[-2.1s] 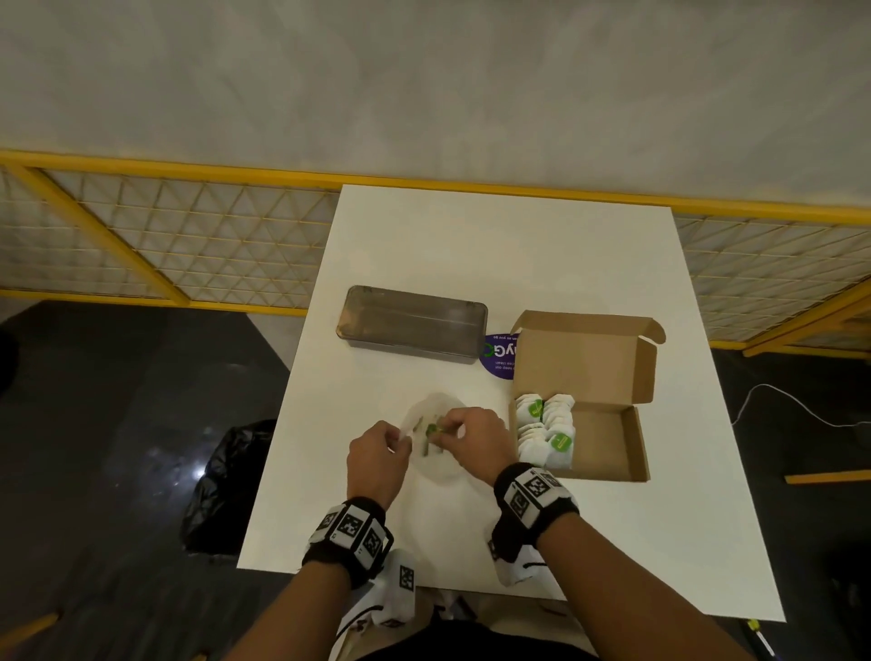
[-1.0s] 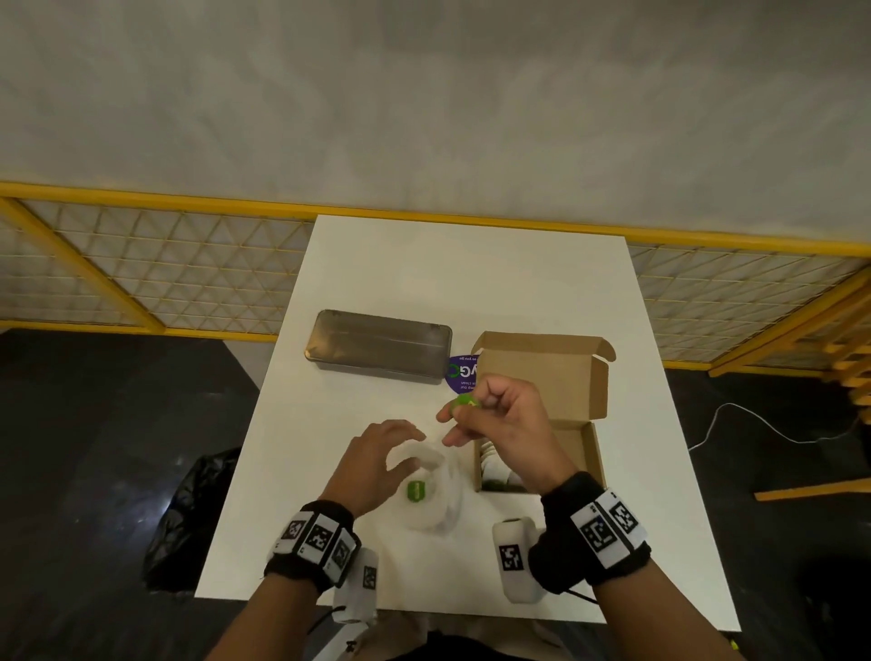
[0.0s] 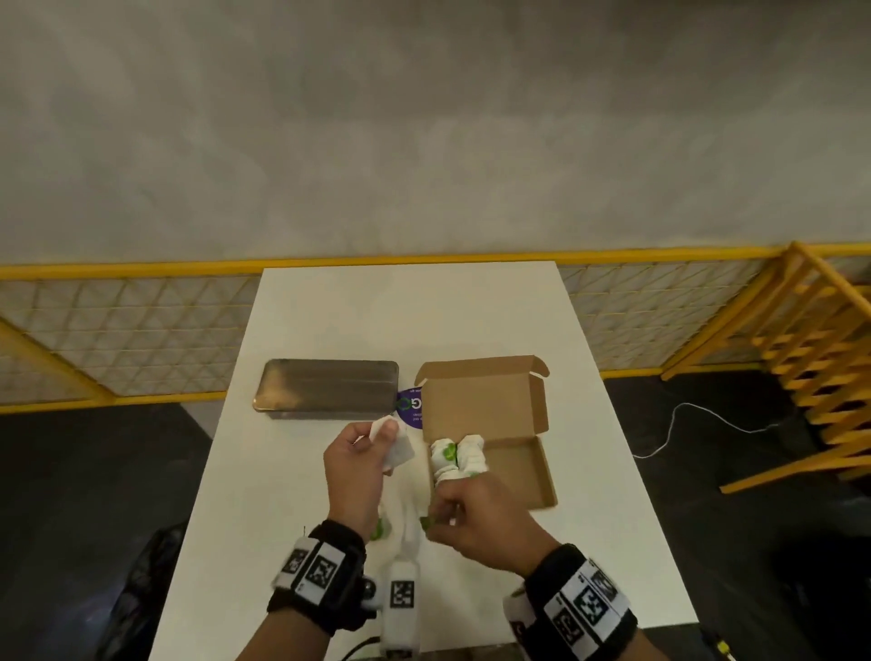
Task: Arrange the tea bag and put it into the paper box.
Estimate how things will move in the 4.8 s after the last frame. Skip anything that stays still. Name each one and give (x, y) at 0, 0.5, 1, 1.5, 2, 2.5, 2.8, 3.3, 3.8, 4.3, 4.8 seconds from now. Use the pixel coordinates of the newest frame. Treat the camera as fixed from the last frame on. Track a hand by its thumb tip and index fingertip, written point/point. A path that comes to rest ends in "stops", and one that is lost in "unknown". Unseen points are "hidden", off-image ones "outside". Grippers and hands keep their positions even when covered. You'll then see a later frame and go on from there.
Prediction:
white tea bag with green tag: (392, 443) (444, 490) (447, 479) (438, 471) (452, 447) (475, 459) (489, 470) (476, 486) (473, 487) stops
translucent plastic bag: (388, 521) (388, 521) (388, 521) (388, 521) (388, 521) (388, 521) (388, 521) (388, 521) (388, 521) (372, 512) (378, 515)
left hand: (390, 423)/(390, 430) (445, 470)/(448, 479) (444, 470)/(453, 463) (440, 477)/(452, 447) (435, 449)/(446, 453) (464, 462)/(470, 458) (456, 505)/(456, 495) (468, 536)/(458, 510) (359, 490)/(364, 496) (372, 529)/(373, 509) (367, 513)/(370, 516)
right hand: (425, 531)/(433, 527) (455, 450)/(456, 453) (463, 450)/(468, 430) (442, 470)/(445, 469) (449, 459)/(459, 439) (474, 464)/(476, 460) (495, 467)/(501, 472) (486, 482)/(490, 489) (430, 470)/(433, 469) (397, 510)/(389, 495) (406, 511)/(405, 500)

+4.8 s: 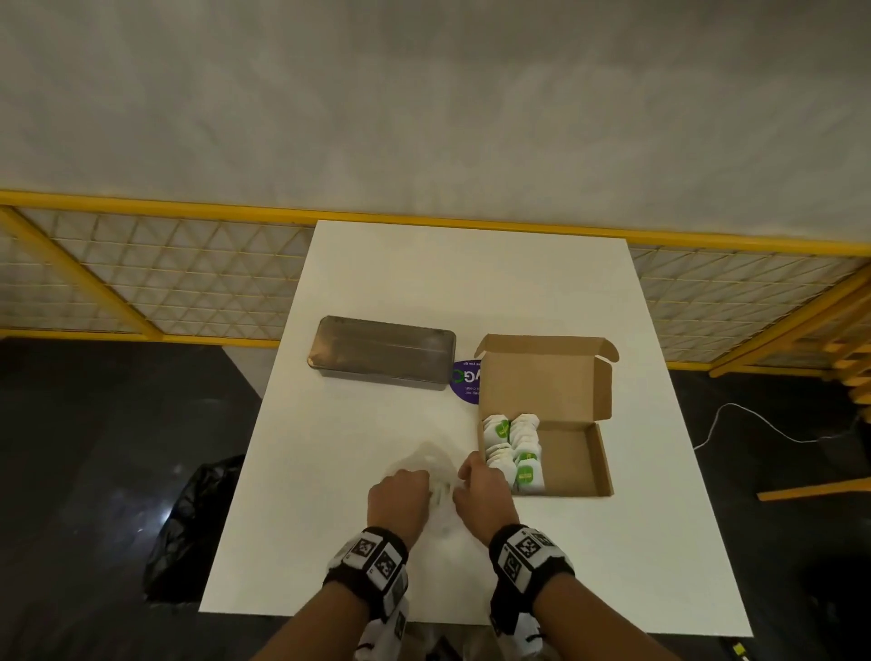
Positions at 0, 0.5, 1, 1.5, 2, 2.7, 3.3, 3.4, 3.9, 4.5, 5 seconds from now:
white tea bag with green tag: hidden (423, 460) (455, 437) (507, 412) (493, 426) (518, 415) (510, 425) (514, 427) (487, 414) (486, 409) (527, 463)
left hand: (421, 484)/(422, 486) (415, 455)/(426, 453) (446, 429)/(454, 434) (464, 437)/(480, 446) (487, 432)/(490, 418) (505, 419)/(511, 438) (496, 428)/(511, 431) (497, 426)/(516, 432) (469, 407)/(482, 424) (472, 407)/(488, 415) (523, 451)/(532, 444)
right hand: (461, 488)/(461, 476) (446, 466)/(460, 462) (459, 448)/(462, 446) (511, 411)/(502, 415) (500, 430)/(495, 428) (520, 428)/(520, 420) (538, 456)/(547, 387) (521, 469)/(521, 402) (522, 447)/(499, 451) (536, 448)/(539, 437) (542, 426)/(527, 422)

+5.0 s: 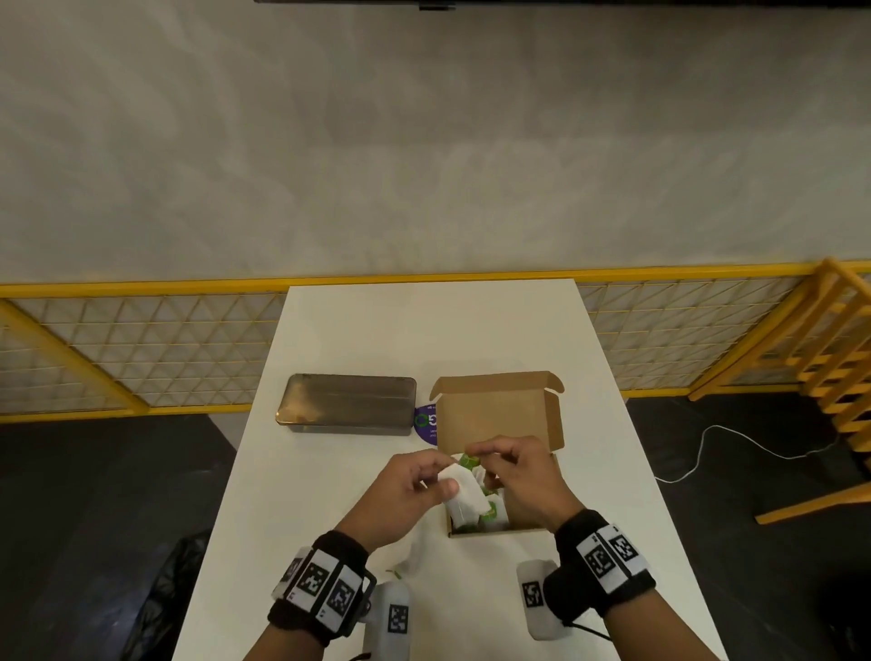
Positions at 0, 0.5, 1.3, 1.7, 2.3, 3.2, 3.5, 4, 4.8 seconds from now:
white tea bag with green tag: (464, 493) (456, 495) (471, 481) (508, 490) (493, 508) (488, 494) (488, 492) (492, 496) (489, 501)
left hand: (456, 481)/(464, 473) (449, 480)/(448, 477) (465, 465)/(472, 469) (477, 491)/(484, 491) (463, 529)/(467, 524) (466, 513)/(470, 508) (467, 512)/(471, 495) (420, 493)/(433, 486) (368, 531)/(372, 523)
right hand: (481, 458)/(465, 455) (459, 473)/(452, 469) (481, 472)/(477, 461) (511, 486)/(516, 489) (504, 502)/(506, 504) (495, 485)/(504, 490) (492, 496)/(500, 503) (508, 493)/(498, 492) (522, 498)/(509, 480)

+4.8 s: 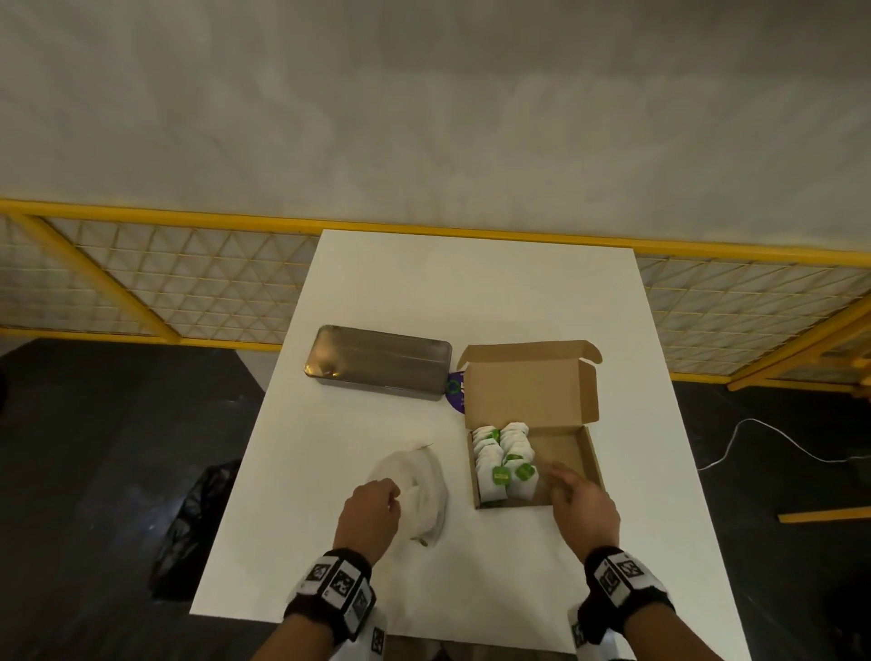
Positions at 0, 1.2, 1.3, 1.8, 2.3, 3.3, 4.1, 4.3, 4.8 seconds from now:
white tea bag with green tag: hidden hidden hidden (414, 489) (400, 488) (433, 451) (400, 407) (407, 423) (437, 463)
translucent plastic bag: (410, 493) (424, 507) (422, 508) (432, 503) stops
left hand: (393, 495)/(397, 488) (430, 512)/(415, 512) (423, 507)/(413, 513) (400, 492)/(390, 510) (387, 491)/(387, 509) (420, 447)/(429, 441) (392, 414)/(401, 405) (398, 423)/(410, 421) (431, 452)/(439, 456)
right hand: (558, 484)/(544, 462) (429, 514)/(430, 513) (431, 515)/(431, 513) (455, 497)/(461, 494) (414, 475)/(416, 473) (420, 460)/(428, 459) (433, 484)/(429, 481) (446, 474)/(440, 472) (465, 434)/(464, 409)

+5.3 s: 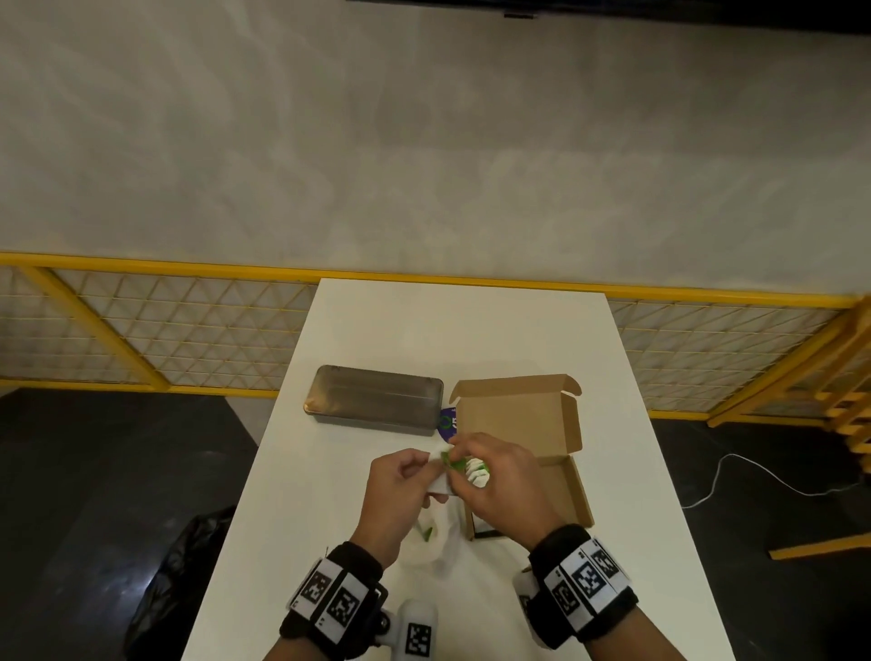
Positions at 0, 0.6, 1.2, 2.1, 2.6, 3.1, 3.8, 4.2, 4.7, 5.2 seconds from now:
white tea bag with green tag: (441, 476) (508, 451) (521, 515) (512, 512) (512, 512) hidden hidden hidden hidden hidden
white tea bag with green tag: hidden hidden hidden hidden hidden (412, 522) (423, 509) (457, 489) (472, 495) (468, 524)
left hand: (439, 458)/(447, 467) (490, 457)/(493, 446) (453, 488)/(455, 472) (373, 496)/(382, 473) (375, 546)/(374, 535) (365, 494)/(372, 493) (356, 446)/(366, 445) (387, 455)/(396, 444) (480, 493)/(477, 481) (473, 523)/(464, 466)
right hand: (447, 472)/(448, 464) (515, 444)/(515, 446) (536, 507)/(534, 516) (537, 501)/(538, 501) (519, 523)/(521, 526) (420, 507)/(414, 480) (410, 501)/(406, 505) (474, 476)/(462, 472) (482, 474)/(475, 470) (498, 457)/(495, 441)

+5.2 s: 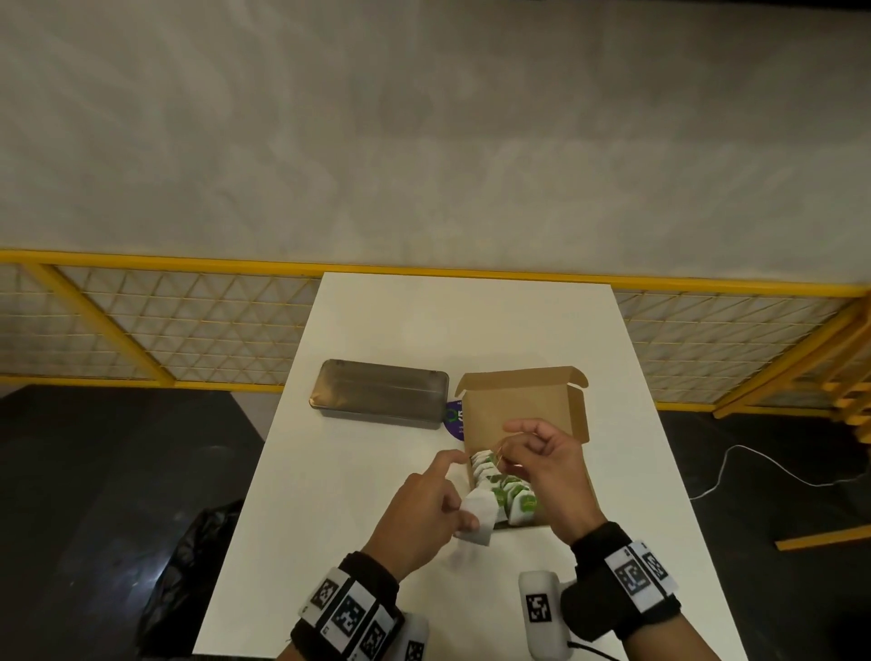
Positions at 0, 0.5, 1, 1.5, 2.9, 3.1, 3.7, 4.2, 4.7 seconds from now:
white tea bag with green tag: (476, 517) (477, 497) (445, 445) (450, 480) (461, 490) (469, 484) (534, 435) (549, 485) (520, 501)
left hand: (481, 516)/(472, 459) (466, 492)/(473, 477) (435, 446)/(434, 447) (447, 471)/(443, 475) (466, 495)/(478, 464) (463, 471)/(466, 459) (522, 432)/(525, 435) (471, 462)/(473, 453) (420, 492)/(421, 483)
right hand: (506, 449)/(503, 434) (498, 497)/(472, 457) (462, 524)/(452, 523) (466, 512)/(471, 501) (464, 476)/(465, 463) (476, 467)/(483, 473) (529, 432)/(543, 436) (551, 485)/(570, 489) (523, 501)/(527, 496)

